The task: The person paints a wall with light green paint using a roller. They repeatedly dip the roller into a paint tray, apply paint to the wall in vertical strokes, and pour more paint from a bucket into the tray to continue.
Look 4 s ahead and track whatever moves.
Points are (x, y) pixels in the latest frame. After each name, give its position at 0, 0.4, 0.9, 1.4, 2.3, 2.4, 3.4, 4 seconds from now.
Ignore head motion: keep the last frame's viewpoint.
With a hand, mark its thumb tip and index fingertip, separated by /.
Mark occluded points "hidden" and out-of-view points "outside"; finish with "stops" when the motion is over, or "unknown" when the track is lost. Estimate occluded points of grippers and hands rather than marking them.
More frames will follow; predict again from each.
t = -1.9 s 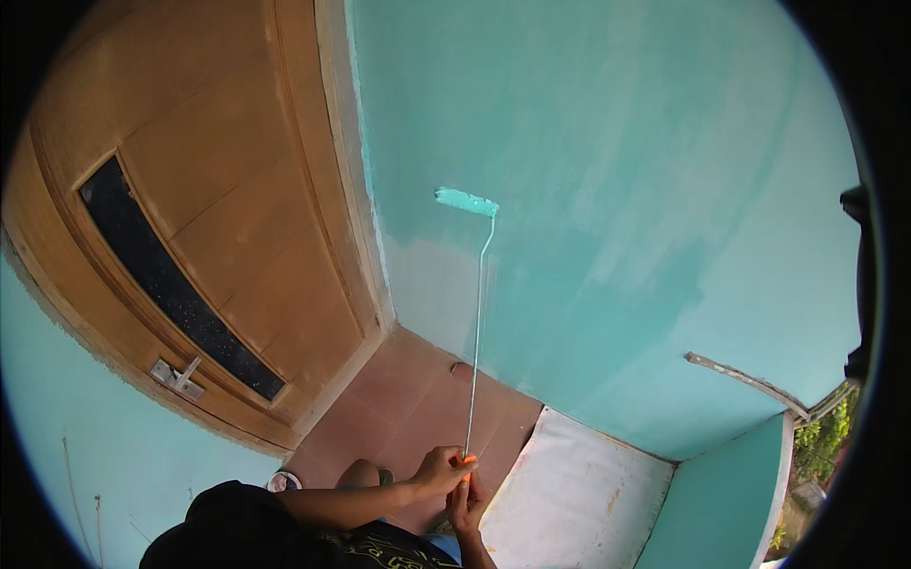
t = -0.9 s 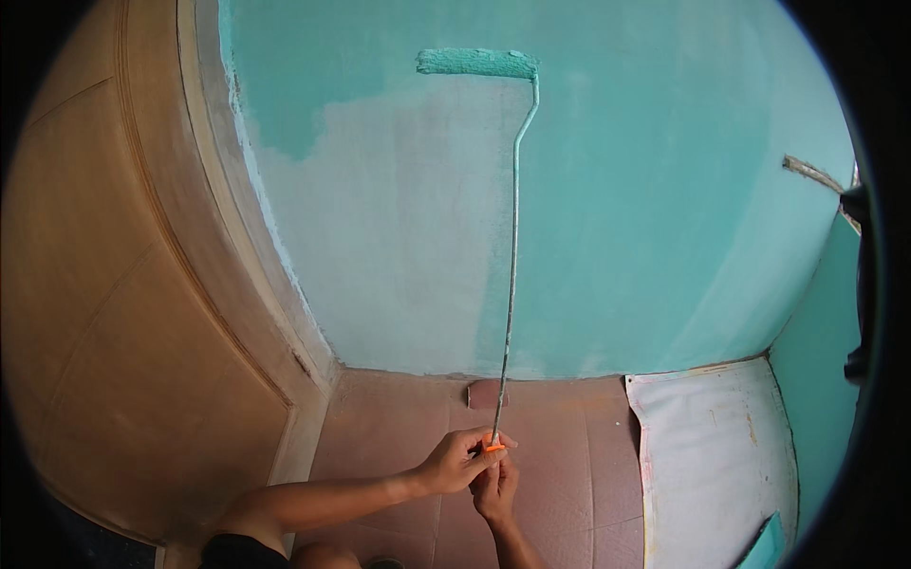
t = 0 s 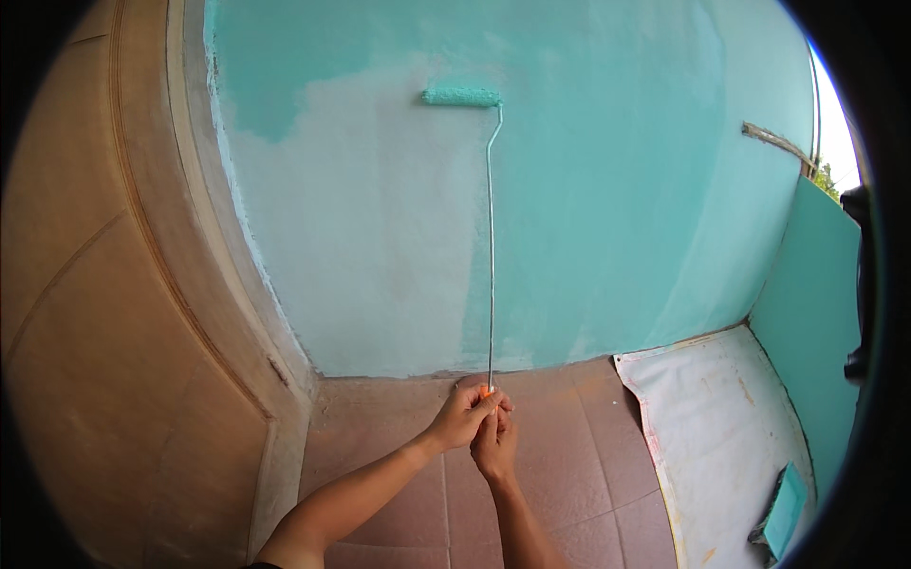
long-handled paint roller: (492, 256) (486, 366) (479, 425) (478, 445) (477, 456) (477, 454) (511, 278) (521, 213)
left hand: (498, 393)/(507, 407) (493, 484)/(498, 495) (485, 527)/(487, 539) (487, 537)/(492, 547) (487, 541)/(490, 553) (487, 540)/(489, 552) (520, 422)/(523, 439) (597, 404)/(557, 371)
right hand: (492, 405)/(472, 415) (487, 494)/(474, 501) (482, 537)/(473, 537) (485, 544)/(478, 543) (480, 554)/(478, 551) (480, 553)/(478, 551) (510, 453)/(496, 447) (527, 402)/(519, 412)

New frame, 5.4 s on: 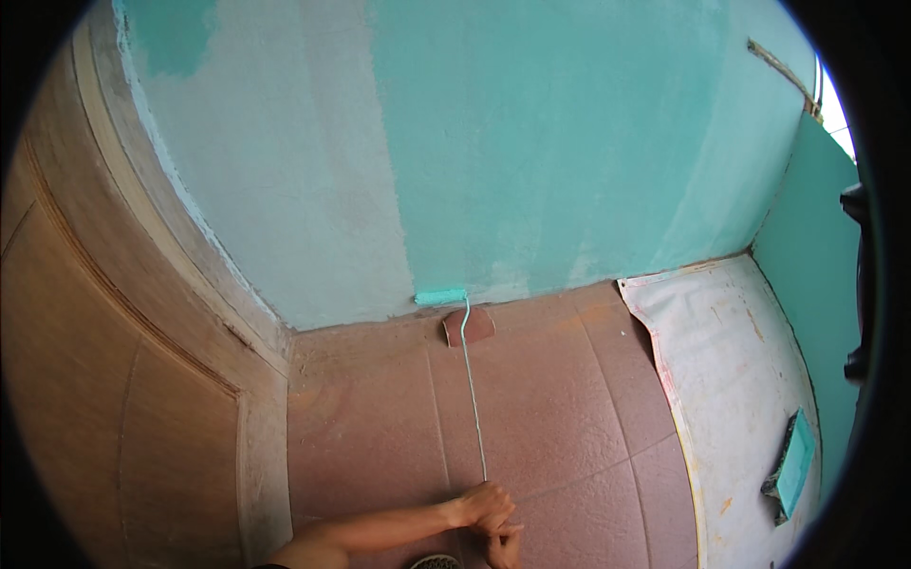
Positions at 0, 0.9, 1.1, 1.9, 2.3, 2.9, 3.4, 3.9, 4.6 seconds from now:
long-handled paint roller: (473, 398) (467, 333) (459, 276) (472, 186) (469, 345) (475, 378) (547, 125) (516, 190) (496, 378)
left hand: (519, 530)/(490, 512) (530, 498)/(499, 483) (525, 475)/(488, 456) (561, 423)/(492, 386) (521, 508)/(480, 488) (522, 519)/(492, 509) (638, 381)/(567, 350) (588, 396)/(534, 374) (542, 512)/(509, 499)
right hand: (491, 528)/(487, 524) (505, 493)/(493, 491) (490, 465)/(481, 475) (491, 405)/(484, 422) (478, 498)/(473, 505) (489, 500)/(485, 507) (563, 361)/(551, 390) (529, 386)/(522, 406) (511, 512)/(505, 518)

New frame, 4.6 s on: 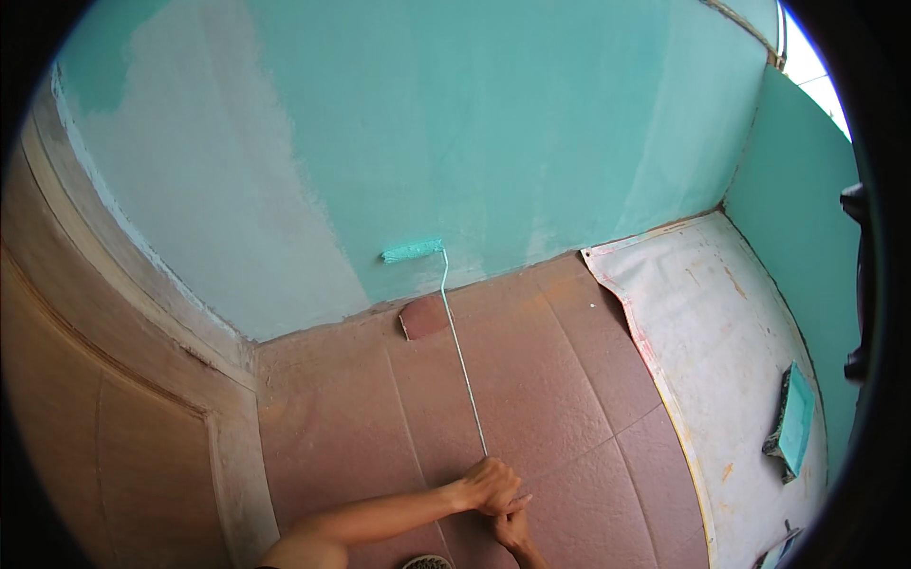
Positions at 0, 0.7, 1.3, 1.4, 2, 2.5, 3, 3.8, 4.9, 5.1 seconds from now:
long-handled paint roller: (463, 367) (466, 383) (370, 266) (355, 235) (330, 146) (379, 326) (401, 382) (403, 403) (407, 408) (405, 411)
left hand: (528, 501)/(493, 490) (531, 507)/(497, 497) (501, 470)/(476, 443) (469, 436)/(406, 407) (397, 298)/(389, 302) (427, 444)/(423, 445) (446, 484)/(444, 484) (424, 476)/(435, 499) unknown
right hand: (497, 503)/(493, 509) (499, 510)/(497, 517) (441, 453)/(434, 452) (424, 441)/(418, 442) (382, 357)/(380, 372) (417, 479)/(419, 486) (434, 515)/(440, 525) (432, 521)/(438, 535) stops

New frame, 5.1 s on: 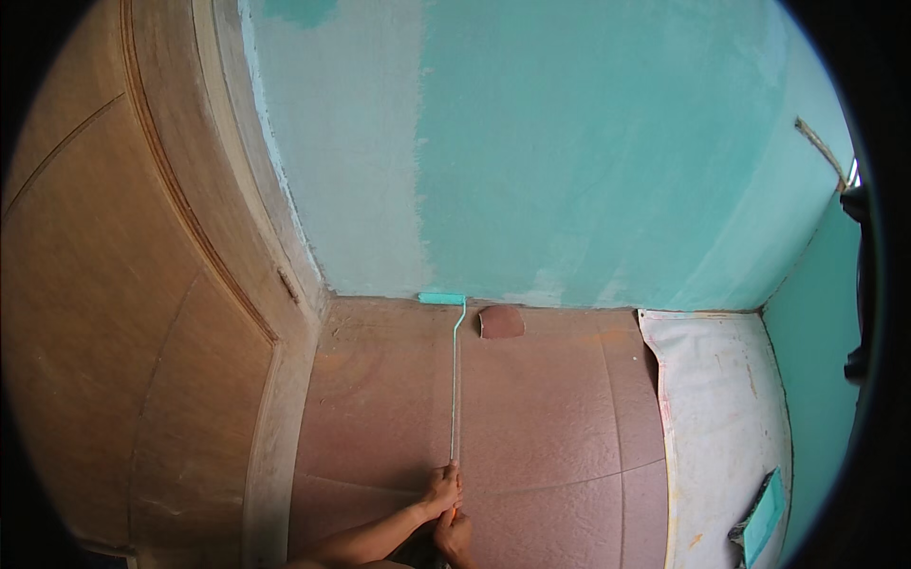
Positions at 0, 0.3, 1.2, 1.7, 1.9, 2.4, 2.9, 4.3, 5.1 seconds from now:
long-handled paint roller: (454, 398) (460, 373) (476, 214) (477, 111) (470, 181) (448, 340) (444, 371) (445, 382) (431, 268)
left hand: (454, 463)/(456, 484) (455, 455)/(457, 479) (470, 335)/(474, 379) (473, 217)/(478, 277) (465, 300)/(468, 346) (445, 431)/(448, 459) (443, 452)/(445, 476) (445, 456)/(447, 482) (432, 382)/(438, 419)
right hand: (446, 506)/(441, 519) (444, 502)/(443, 501) (450, 410)/(440, 425) (466, 322)/(439, 362) (458, 380)/(439, 405) (441, 485)/(430, 503) (438, 503)/(429, 510) (439, 495)/(429, 507) (429, 445)/(418, 461)

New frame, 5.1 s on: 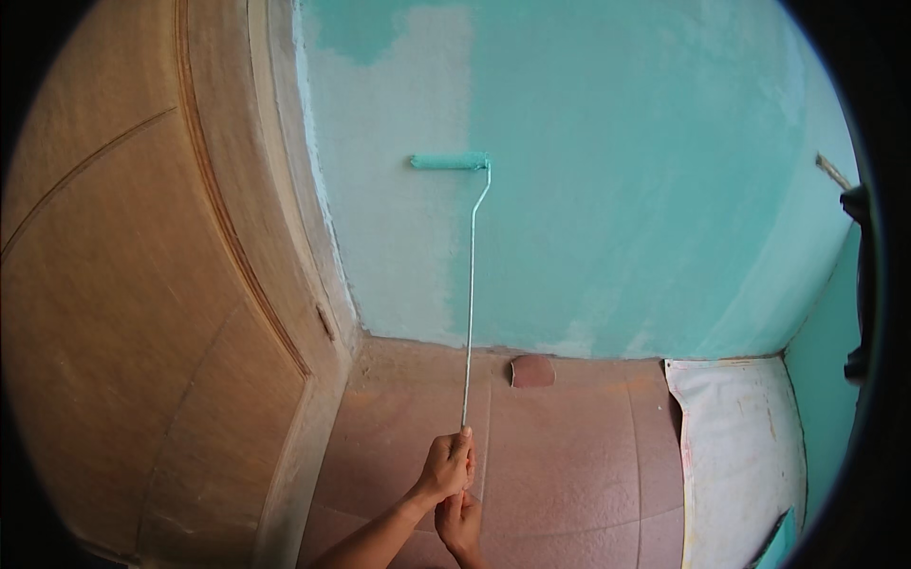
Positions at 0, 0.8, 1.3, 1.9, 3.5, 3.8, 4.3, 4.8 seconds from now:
long-handled paint roller: (470, 316) (467, 226) (461, 257) (442, 409) (442, 438) (443, 438) (441, 355) (430, 204)
left hand: (464, 428)/(467, 463) (461, 336)/(462, 386) (453, 371)/(455, 414) (434, 489)/(434, 516) (436, 502)/(438, 527) (436, 502)/(437, 525) (435, 453)/(436, 486) (425, 320)/(429, 369)
right hand: (453, 488)/(440, 502) (443, 416)/(429, 438) (437, 441)/(426, 461) (423, 538)/(413, 547) (426, 549)/(420, 559) (426, 548)/(422, 553) (424, 510)/(413, 516) (413, 403)/(403, 423)

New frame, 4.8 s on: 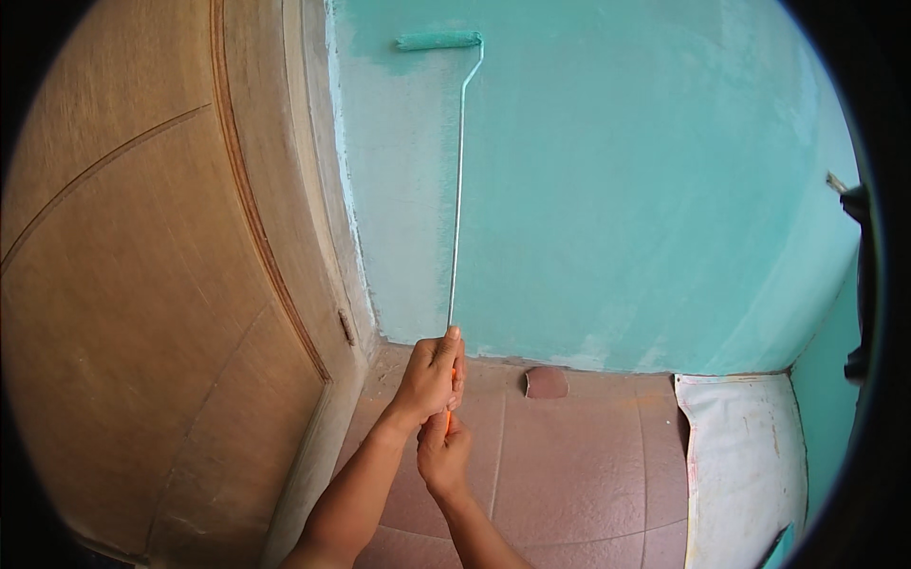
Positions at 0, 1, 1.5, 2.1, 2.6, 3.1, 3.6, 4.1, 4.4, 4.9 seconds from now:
long-handled paint roller: (458, 216) (435, 422) (434, 432) (435, 437) (436, 438) (428, 396) (415, 266) (440, 198) (452, 301) (441, 425)
left hand: (451, 330)/(452, 378) (425, 495)/(424, 521) (426, 501)/(425, 524) (427, 503)/(426, 525) (427, 502)/(427, 526) (417, 480)/(414, 508) (398, 378)/(396, 426) (440, 311)/(434, 340) (444, 409)/(437, 429) (436, 496)/(431, 516)
right hand: (433, 410)/(422, 430) (409, 542)/(407, 538) (409, 547)/(402, 555) (411, 548)/(406, 547) (413, 548)/(408, 549) (399, 530)/(393, 534) (382, 450)/(364, 466) (412, 389)/(393, 403) (428, 461)/(410, 476) (417, 538)/(413, 538)

